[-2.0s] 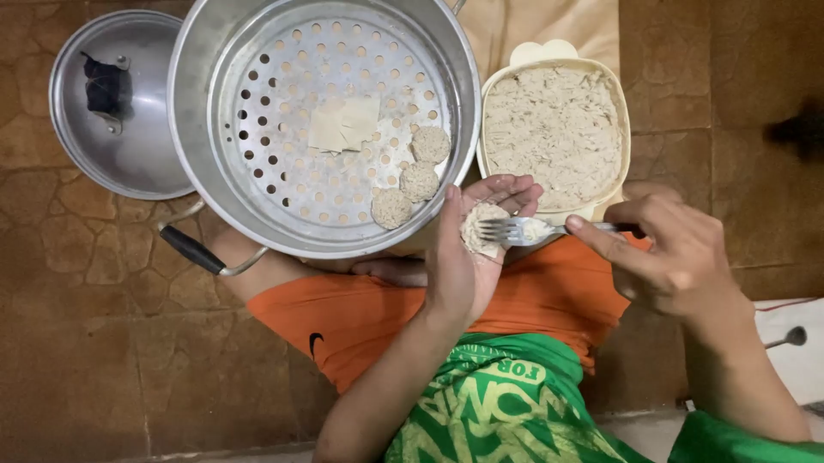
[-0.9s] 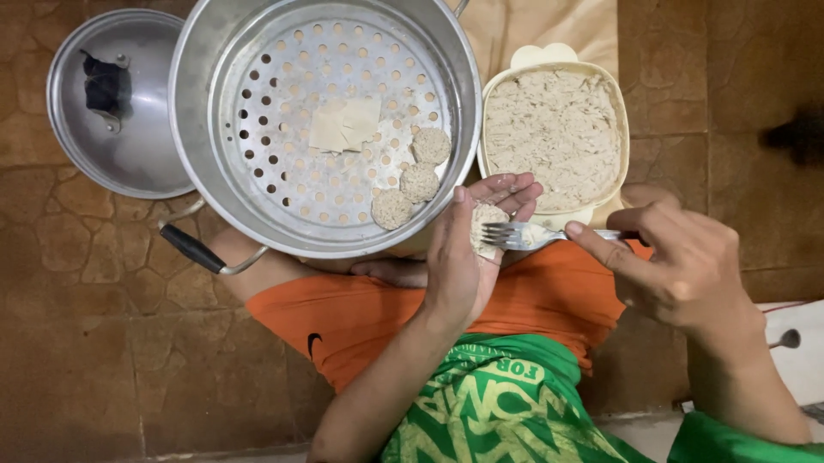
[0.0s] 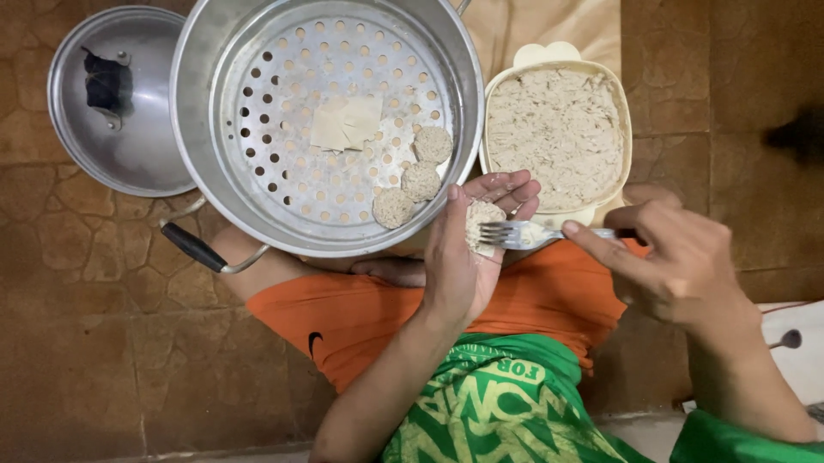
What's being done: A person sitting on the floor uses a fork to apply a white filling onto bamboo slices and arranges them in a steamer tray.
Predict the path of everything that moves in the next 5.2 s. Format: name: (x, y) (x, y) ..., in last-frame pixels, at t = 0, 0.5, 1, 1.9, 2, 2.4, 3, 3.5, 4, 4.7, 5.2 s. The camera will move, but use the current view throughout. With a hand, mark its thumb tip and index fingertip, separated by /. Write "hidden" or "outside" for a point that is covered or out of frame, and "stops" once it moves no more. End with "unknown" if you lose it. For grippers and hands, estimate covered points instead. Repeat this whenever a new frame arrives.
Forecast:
metal fork: (556, 234) (546, 236) (572, 232) (564, 229) (563, 230) (571, 227) (550, 237) (546, 232) (566, 230) stops
round slice topped with white filling: (485, 228) (488, 230) (479, 229) (469, 229) (468, 230) (467, 224) (483, 231) (484, 231) (479, 227) (472, 221) (465, 219)
left hand: (456, 187)/(503, 176) (456, 190)/(505, 180) (435, 189)/(491, 176) (464, 192)/(487, 158) (466, 197)/(484, 159) (449, 185)/(486, 153) (475, 194)/(501, 164) (477, 195)/(502, 166) (464, 190)/(502, 154) (465, 184)/(490, 157) (453, 181)/(473, 157)
right hand: (611, 238)/(571, 226) (612, 233)/(561, 225) (638, 238)/(594, 226) (630, 243)/(580, 219) (632, 238)/(577, 218) (636, 230)/(588, 212) (612, 254)/(564, 231) (605, 260)/(562, 227) (626, 245)/(583, 221) (644, 229)/(586, 215) (632, 233)/(584, 213)

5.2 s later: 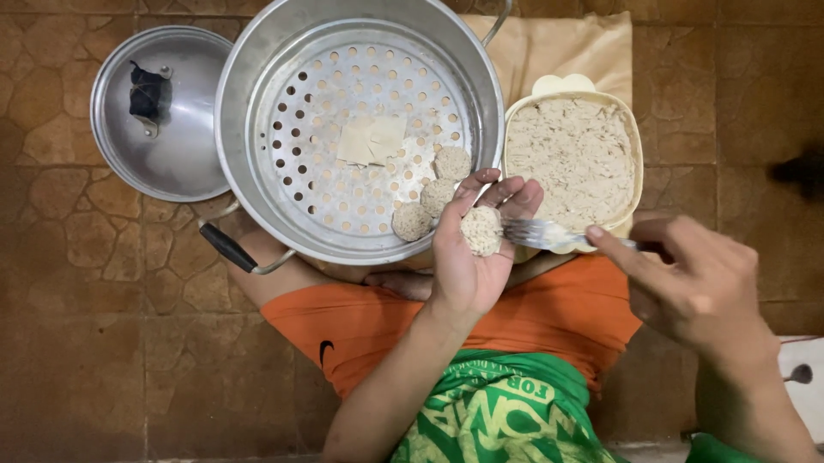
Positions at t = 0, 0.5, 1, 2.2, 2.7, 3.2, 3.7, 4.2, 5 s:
metal fork: (581, 239) (645, 187) (622, 141) (559, 165) (607, 147) (586, 157) (581, 166) (581, 168) (568, 215)
round slice topped with white filling: (483, 230) (463, 226) (472, 247) (479, 229) (479, 234) (480, 232) (481, 233) (479, 234) (499, 234)
left hand: (473, 194)/(493, 173) (433, 189)/(478, 172) (458, 218)/(485, 185) (455, 201)/(484, 171) (461, 209)/(485, 174) (460, 203)/(483, 173) (460, 205)/(486, 174) (460, 205)/(484, 174) (467, 191)/(522, 163)
right hand: (641, 250)/(596, 229) (681, 183)/(689, 191) (648, 134)/(661, 138) (583, 158)/(583, 148) (628, 136)/(644, 135) (602, 151)/(618, 149) (598, 153)/(605, 156) (594, 175)/(595, 161) (632, 230)/(589, 199)

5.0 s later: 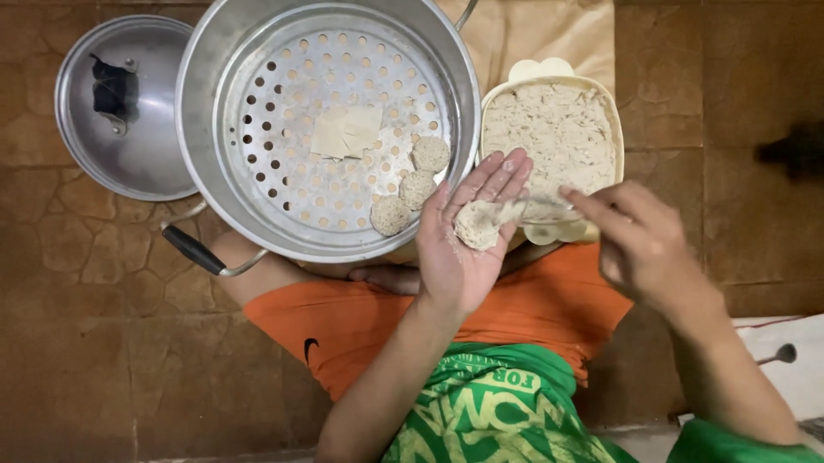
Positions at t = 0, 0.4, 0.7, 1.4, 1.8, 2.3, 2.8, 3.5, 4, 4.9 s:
metal fork: (547, 205) (536, 226) (536, 223) (549, 238) (546, 237) (561, 232) (574, 232) (559, 239) (549, 239) (564, 240)
left hand: (445, 182)/(500, 153) (482, 193)/(515, 164) (487, 200)/(513, 165) (480, 196)/(513, 170) (463, 198)/(504, 173) (459, 193)/(505, 175) (457, 196)/(506, 178) (462, 193)/(506, 175) (463, 191)/(507, 174) (469, 205)/(507, 167)
right hand: (611, 219)/(567, 188) (580, 246)/(540, 216) (586, 242)/(541, 215) (592, 249)/(555, 226) (602, 252)/(558, 224) (628, 243)/(573, 218) (647, 238)/(591, 217) (620, 244)/(567, 226) (612, 242)/(559, 221) (632, 246)/(577, 221)

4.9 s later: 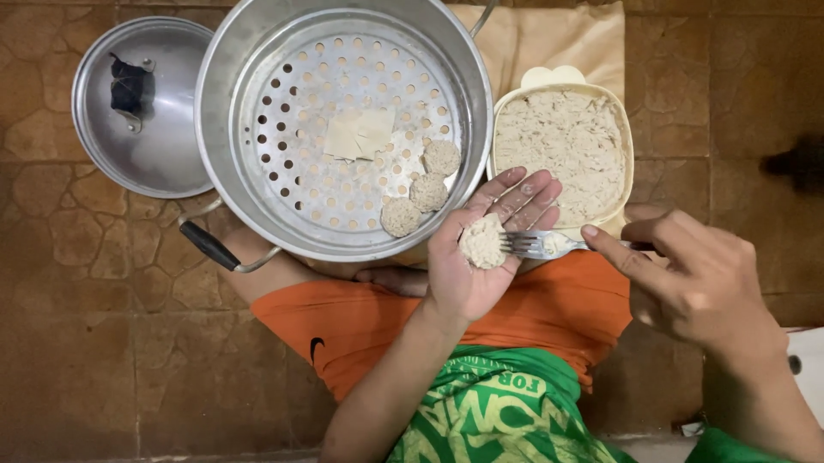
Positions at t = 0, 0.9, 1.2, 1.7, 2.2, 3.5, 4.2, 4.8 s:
metal fork: (577, 244) (570, 247) (551, 254) (547, 247) (562, 245) (579, 236) (571, 248) (584, 239)
left hand: (481, 209)/(520, 171) (469, 190)/(508, 174) (465, 189)/(506, 179) (468, 192)/(512, 183) (451, 193)/(509, 187) (464, 210)/(505, 164) (473, 202)/(503, 178) (459, 192)/(501, 180)
right hand: (647, 252)/(591, 226) (630, 260)/(582, 230) (598, 278)/(557, 242) (602, 265)/(557, 234) (612, 270)/(570, 236) (640, 248)/(593, 220) (625, 267)/(580, 237) (637, 262)/(596, 231)

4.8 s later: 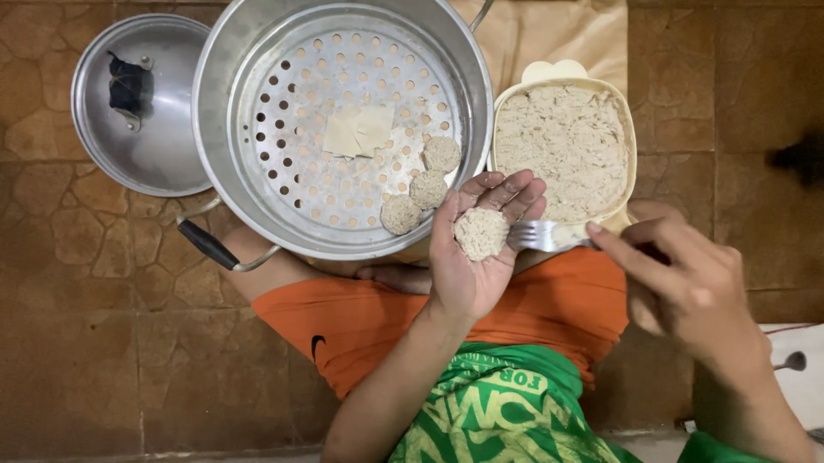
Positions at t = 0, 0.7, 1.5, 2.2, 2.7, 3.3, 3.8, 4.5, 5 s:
metal fork: (582, 237) (640, 130) (583, 105) (578, 119) (566, 118) (594, 153) (550, 235) (571, 245) (565, 244)
round slice topped with white filling: (482, 233) (477, 234) (475, 233) (475, 232) (474, 232) (479, 232) (499, 239) stops
left hand: (456, 190)/(498, 178) (458, 199)/(502, 184) (458, 202)/(497, 186) (457, 200)/(498, 184) (458, 202)/(499, 185) (450, 196)/(501, 173) (491, 203)/(531, 170) (493, 207)/(522, 178) (483, 204)/(529, 191)
right hand: (635, 259)/(594, 229) (671, 118)/(696, 131) (597, 93)/(637, 92) (586, 119)/(602, 127) (568, 111)/(610, 108) (630, 185)/(620, 153) (587, 246)/(553, 226) (609, 257)/(584, 246) (612, 267)/(576, 238)

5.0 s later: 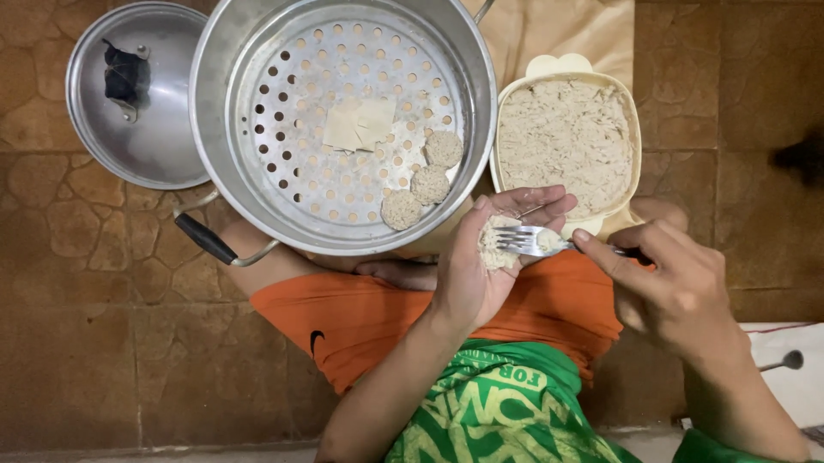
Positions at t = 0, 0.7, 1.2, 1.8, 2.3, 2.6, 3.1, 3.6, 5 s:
metal fork: (570, 244) (575, 248) (595, 252) (580, 241) (574, 234) (586, 236) (583, 239) (574, 241) (575, 238)
left hand: (488, 203)/(536, 190) (496, 210)/(534, 188) (489, 209)/(528, 189) (490, 211)/(529, 191) (482, 204)/(524, 183) (475, 200)/(520, 171) (483, 201)/(508, 164) (491, 208)/(516, 179) (470, 185)/(497, 145)
right hand: (618, 268)/(582, 238) (629, 257)/(588, 236) (638, 263)/(611, 246) (641, 250)/(593, 229) (635, 245)/(585, 224) (639, 251)/(600, 228) (640, 253)/(599, 231) (629, 267)/(589, 234) (634, 256)/(590, 226)

